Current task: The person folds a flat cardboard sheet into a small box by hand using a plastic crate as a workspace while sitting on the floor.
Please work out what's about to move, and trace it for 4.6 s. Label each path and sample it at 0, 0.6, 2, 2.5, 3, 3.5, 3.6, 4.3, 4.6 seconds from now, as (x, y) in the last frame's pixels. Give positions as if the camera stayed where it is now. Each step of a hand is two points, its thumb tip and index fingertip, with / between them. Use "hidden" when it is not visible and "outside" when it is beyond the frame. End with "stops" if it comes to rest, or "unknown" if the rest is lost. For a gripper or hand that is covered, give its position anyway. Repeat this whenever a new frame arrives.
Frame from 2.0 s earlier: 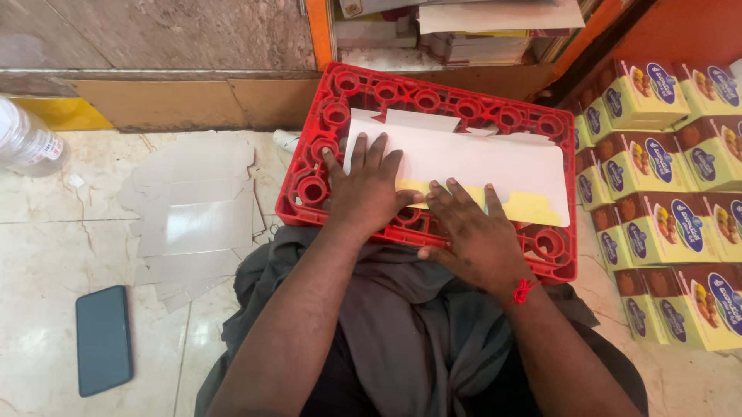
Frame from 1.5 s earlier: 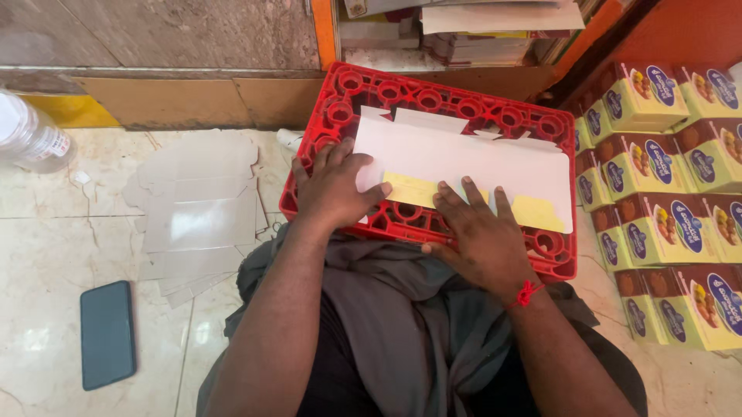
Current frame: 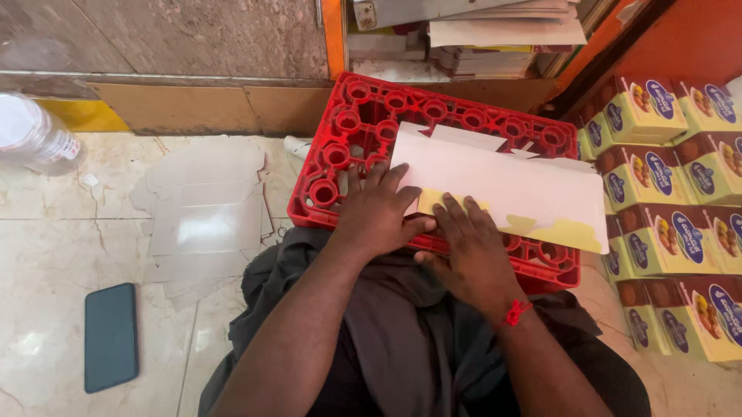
yellow and maroon cardboard box blank: (496, 188) (510, 188) (500, 172) (502, 176) (504, 176) (489, 165) (474, 157) (439, 164) (449, 162)
left hand: (429, 228)/(417, 191) (412, 213)/(419, 202) (440, 230)/(438, 230) (440, 222)/(438, 216) (417, 207)/(413, 201) (414, 196)/(401, 182) (425, 197)/(407, 179) (450, 248)/(422, 226) (457, 283)/(442, 254)
right hand: (419, 256)/(439, 206) (427, 253)/(451, 201) (466, 228)/(471, 208) (463, 224)/(466, 206) (455, 237)/(462, 215) (558, 213)/(576, 201) (529, 216)/(547, 206) (493, 251)/(493, 220) (491, 264)/(494, 228)

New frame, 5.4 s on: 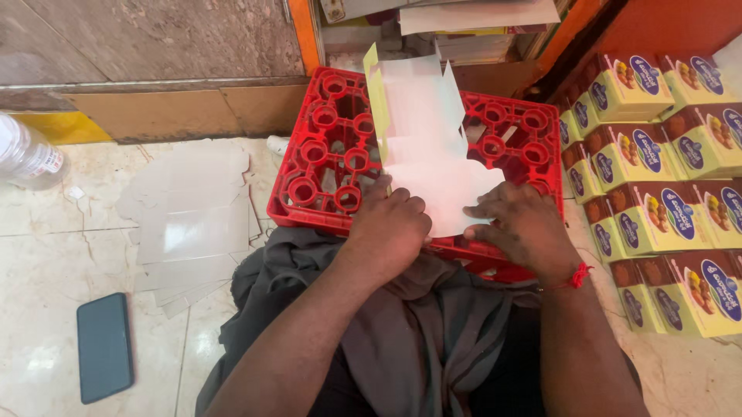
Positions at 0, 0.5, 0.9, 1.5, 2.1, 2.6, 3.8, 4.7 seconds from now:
yellow and maroon cardboard box blank: (429, 145) (423, 141) (423, 137) (419, 134) (424, 131) (426, 131) (502, 214) (463, 230)
left hand: (426, 235)/(416, 230) (422, 224)/(409, 211) (418, 224)/(415, 219) (428, 226)/(425, 222) (421, 217)/(418, 210) (425, 217)/(417, 212) (421, 220)/(427, 186) (465, 240)/(456, 201)
right hand: (469, 237)/(472, 215) (458, 216)/(474, 216) (448, 237)/(447, 216) (459, 220)/(461, 206) (467, 208)/(467, 203) (505, 183)/(559, 161) (579, 197)/(619, 185) (494, 222)/(503, 215)

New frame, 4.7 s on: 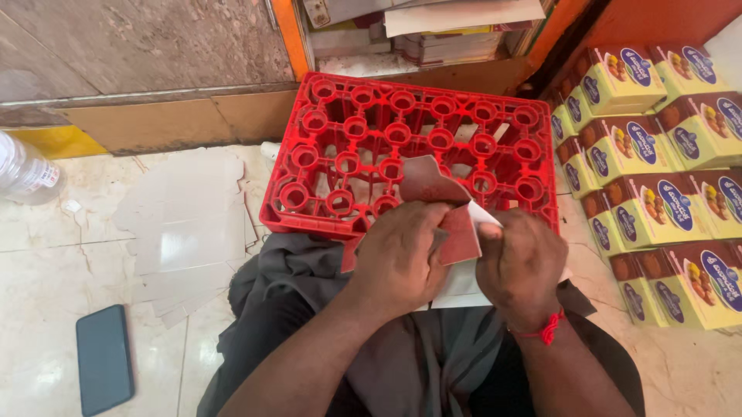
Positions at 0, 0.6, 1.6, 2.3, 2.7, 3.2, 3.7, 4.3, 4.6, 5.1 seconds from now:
yellow and maroon cardboard box blank: (454, 232) (481, 234) (481, 237) (526, 204) (457, 209) (465, 220) (535, 217) (454, 189) (445, 193) (446, 193)
left hand: (456, 241)/(445, 203) (441, 280)/(443, 225) (474, 292)/(467, 238) (442, 248)/(459, 237) (454, 276)/(456, 259) (488, 282)/(474, 263) (468, 230)/(430, 184) (425, 196)/(414, 175) (424, 201)/(401, 172) (458, 222)/(440, 182)
right hand: (485, 222)/(494, 215) (529, 196)/(564, 167) (505, 233)/(516, 226) (559, 209)/(588, 195) (482, 268)/(486, 250) (557, 241)/(577, 204) (639, 212)/(654, 187) (537, 208)/(535, 202) (553, 211)/(537, 195) (539, 231)/(549, 233)

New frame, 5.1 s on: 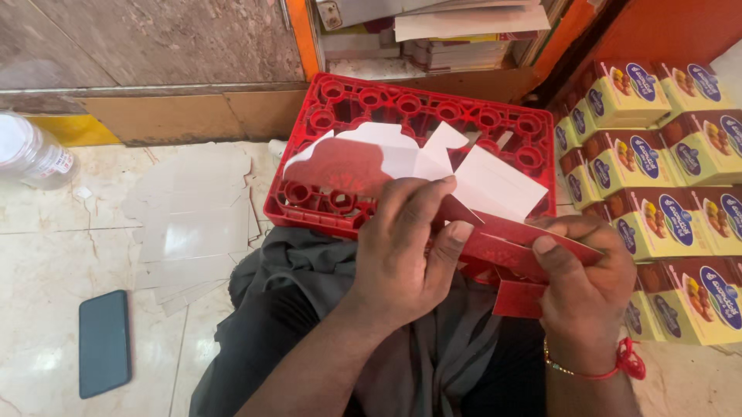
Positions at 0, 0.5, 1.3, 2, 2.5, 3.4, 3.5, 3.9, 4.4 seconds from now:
yellow and maroon cardboard box blank: (452, 197) (470, 199) (438, 226) (428, 259) (438, 274) (429, 183) (446, 147) (486, 118) (545, 134)
left hand: (463, 224)/(447, 185) (476, 251)/(489, 218) (491, 322)/(469, 289) (426, 208)/(431, 198) (445, 224)/(448, 216) (506, 271)/(492, 251) (511, 289)/(495, 267) (480, 244)/(475, 214) (459, 232)/(463, 201)
right hand: (543, 239)/(553, 242) (527, 247)/(541, 245) (517, 208)/(542, 178) (495, 229)/(496, 216) (489, 241)/(493, 232) (537, 215)/(539, 204) (545, 221)/(551, 190) (509, 213)/(512, 186) (513, 204)/(530, 174)

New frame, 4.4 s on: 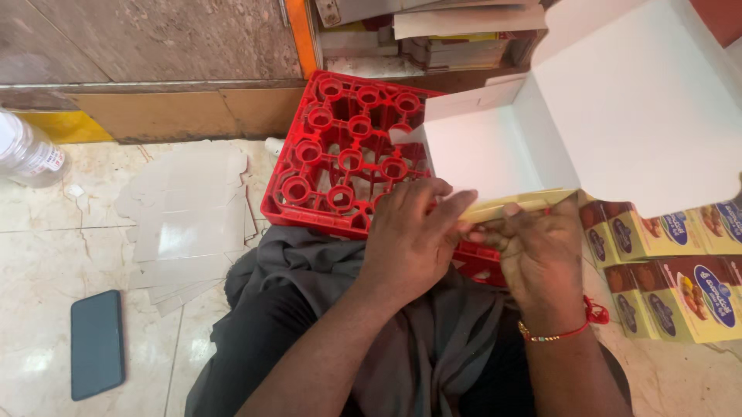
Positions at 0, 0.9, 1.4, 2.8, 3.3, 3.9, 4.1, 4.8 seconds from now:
yellow and maroon cardboard box blank: (545, 133) (519, 147) (553, 147) (567, 138) (525, 150) (474, 142) (441, 130) (446, 135)
left hand: (458, 230)/(463, 199) (467, 189)/(458, 161) (473, 212)/(485, 180) (486, 218)/(466, 167) (443, 184)/(443, 155) (448, 190)/(436, 165) (435, 176)/(419, 162) (436, 172)/(421, 163)
right hand: (512, 203)/(528, 173) (531, 194)/(497, 184) (521, 196)/(527, 176) (520, 207)/(562, 180) (563, 212)/(568, 159) (589, 186)/(595, 176) (505, 211)/(522, 201) (490, 215)/(500, 211)

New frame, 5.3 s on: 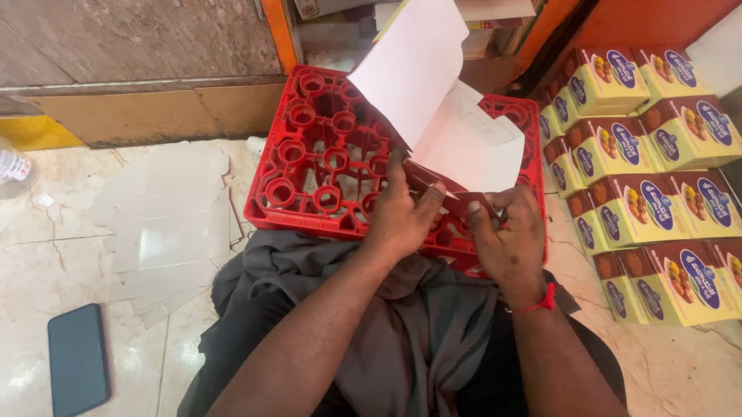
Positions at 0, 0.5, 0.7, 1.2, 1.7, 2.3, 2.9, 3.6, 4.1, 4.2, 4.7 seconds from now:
yellow and maroon cardboard box blank: (443, 122) (452, 122) (440, 126) (453, 142) (477, 143) (458, 141) (471, 138) (470, 140) (471, 137) (463, 143) (502, 144)
left hand: (442, 183)/(401, 143) (450, 193)/(415, 146) (444, 184)/(407, 150) (450, 190)/(412, 149) (459, 197)/(422, 144) (429, 178)/(394, 145) (455, 199)/(457, 151) (456, 204)/(463, 160) (471, 207)/(449, 173) (462, 194)/(437, 169) (470, 220)/(478, 197)
right hand: (476, 204)/(489, 204) (466, 208)/(477, 197) (477, 199)/(528, 169) (496, 193)/(533, 159) (493, 190)/(513, 156) (487, 193)/(544, 157) (474, 205)/(525, 154) (479, 210)/(526, 152) (476, 212)/(501, 162) (470, 218)/(484, 180) (496, 198)/(540, 157)

